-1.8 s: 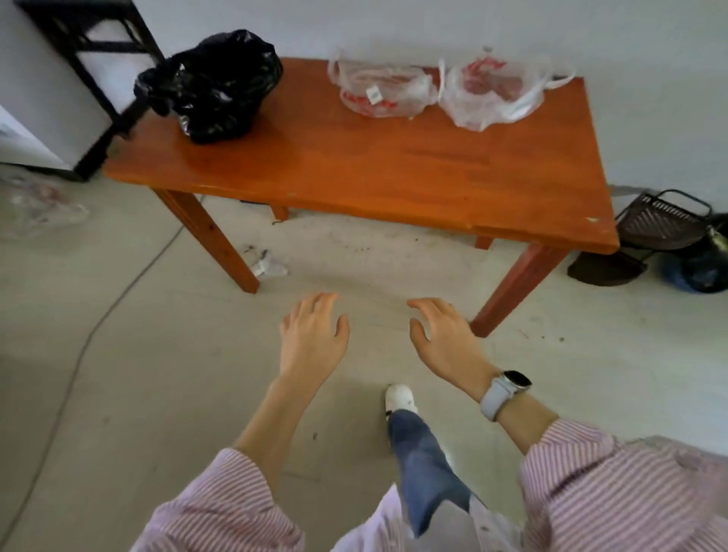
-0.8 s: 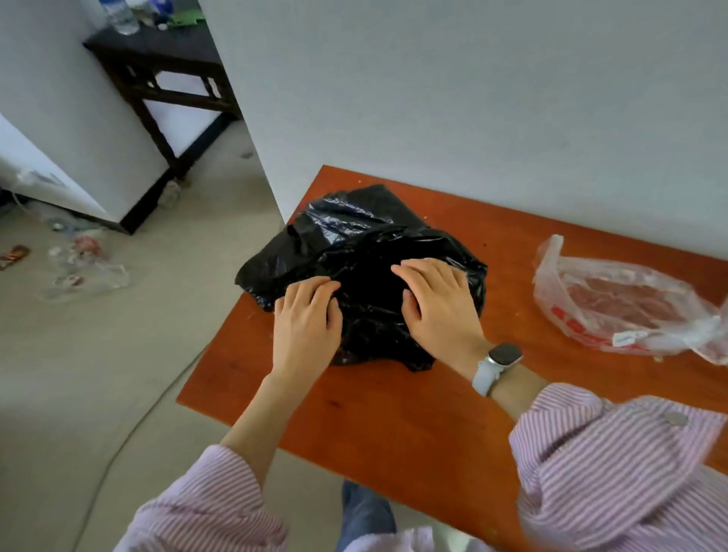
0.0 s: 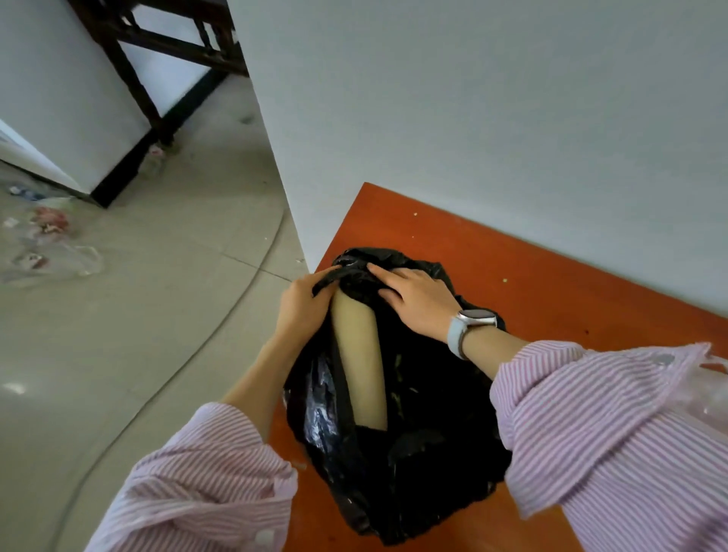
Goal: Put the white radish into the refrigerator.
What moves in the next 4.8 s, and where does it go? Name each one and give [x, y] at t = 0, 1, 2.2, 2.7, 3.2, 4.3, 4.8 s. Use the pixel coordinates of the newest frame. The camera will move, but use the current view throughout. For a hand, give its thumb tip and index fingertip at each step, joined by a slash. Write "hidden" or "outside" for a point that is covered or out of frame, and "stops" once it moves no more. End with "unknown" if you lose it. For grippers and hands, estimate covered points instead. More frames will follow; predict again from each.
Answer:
white radish: [362, 364] [390, 380] [391, 395] [461, 407] [490, 420] [468, 394] outside
black plastic bag: [398, 398] [421, 420] [432, 450] [482, 492] [479, 456] [455, 452] [464, 480]
left hand: [333, 280]/[342, 272] [430, 331]/[396, 280] [359, 413]/[357, 368] [391, 358]/[392, 337] [346, 441]/[362, 386] [352, 409]/[338, 359] [495, 378]/[476, 316]
right hand: [379, 288]/[369, 263] [444, 316]/[422, 286] [437, 383]/[410, 328] [506, 441]/[500, 370] [487, 451]/[476, 382] [448, 424]/[456, 351] [671, 320]/outside

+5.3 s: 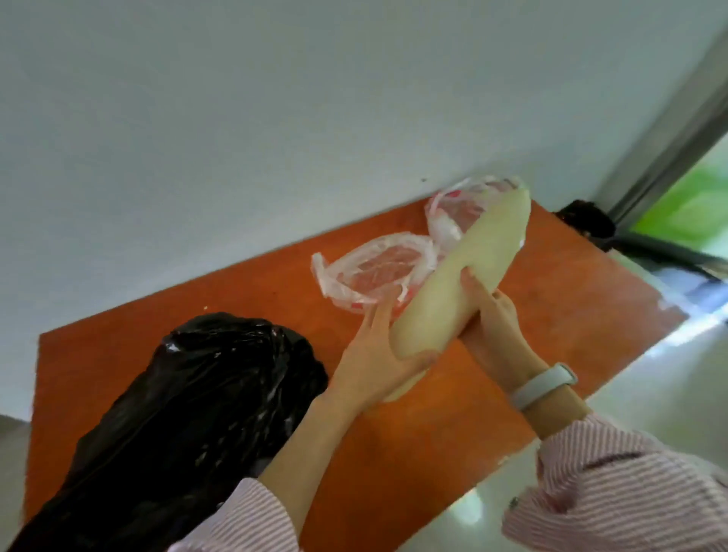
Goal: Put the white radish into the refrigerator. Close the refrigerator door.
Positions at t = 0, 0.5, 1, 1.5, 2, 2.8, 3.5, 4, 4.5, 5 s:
white radish: [461, 290] outside outside hidden hidden hidden hidden hidden hidden hidden
left hand: [445, 351]/[404, 280] outside outside unknown
right hand: [462, 269]/[449, 273] outside outside unknown

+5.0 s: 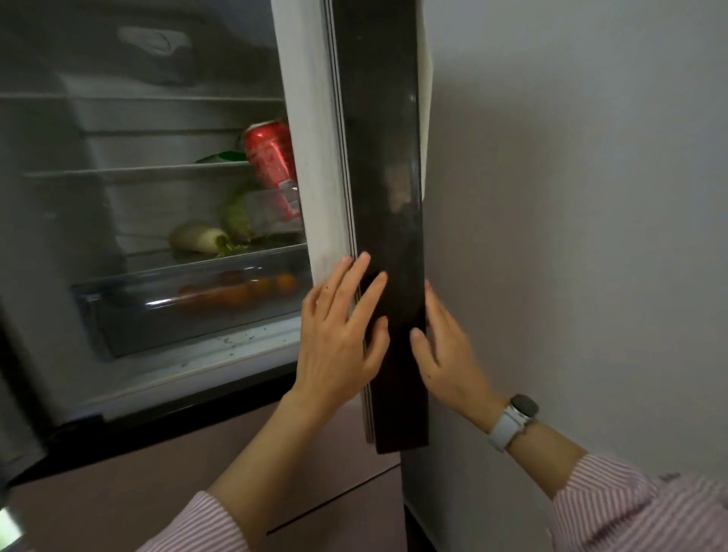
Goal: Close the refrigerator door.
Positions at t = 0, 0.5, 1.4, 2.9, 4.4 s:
pink refrigerator door with one paper sheet: [370, 193] [289, 172] [276, 198] stops
pink refrigerator door with several paper sheets: outside outside outside [7, 267] [53, 211]
left hand: [384, 317]/[380, 271] [256, 301]/[208, 253] [143, 334]/[137, 304] [37, 430]/outside [183, 329]/[138, 243]
right hand: [410, 324]/[416, 275] [283, 334]/[256, 292] [219, 356]/[206, 334] [139, 402]/[120, 350] [200, 321]/[179, 247]

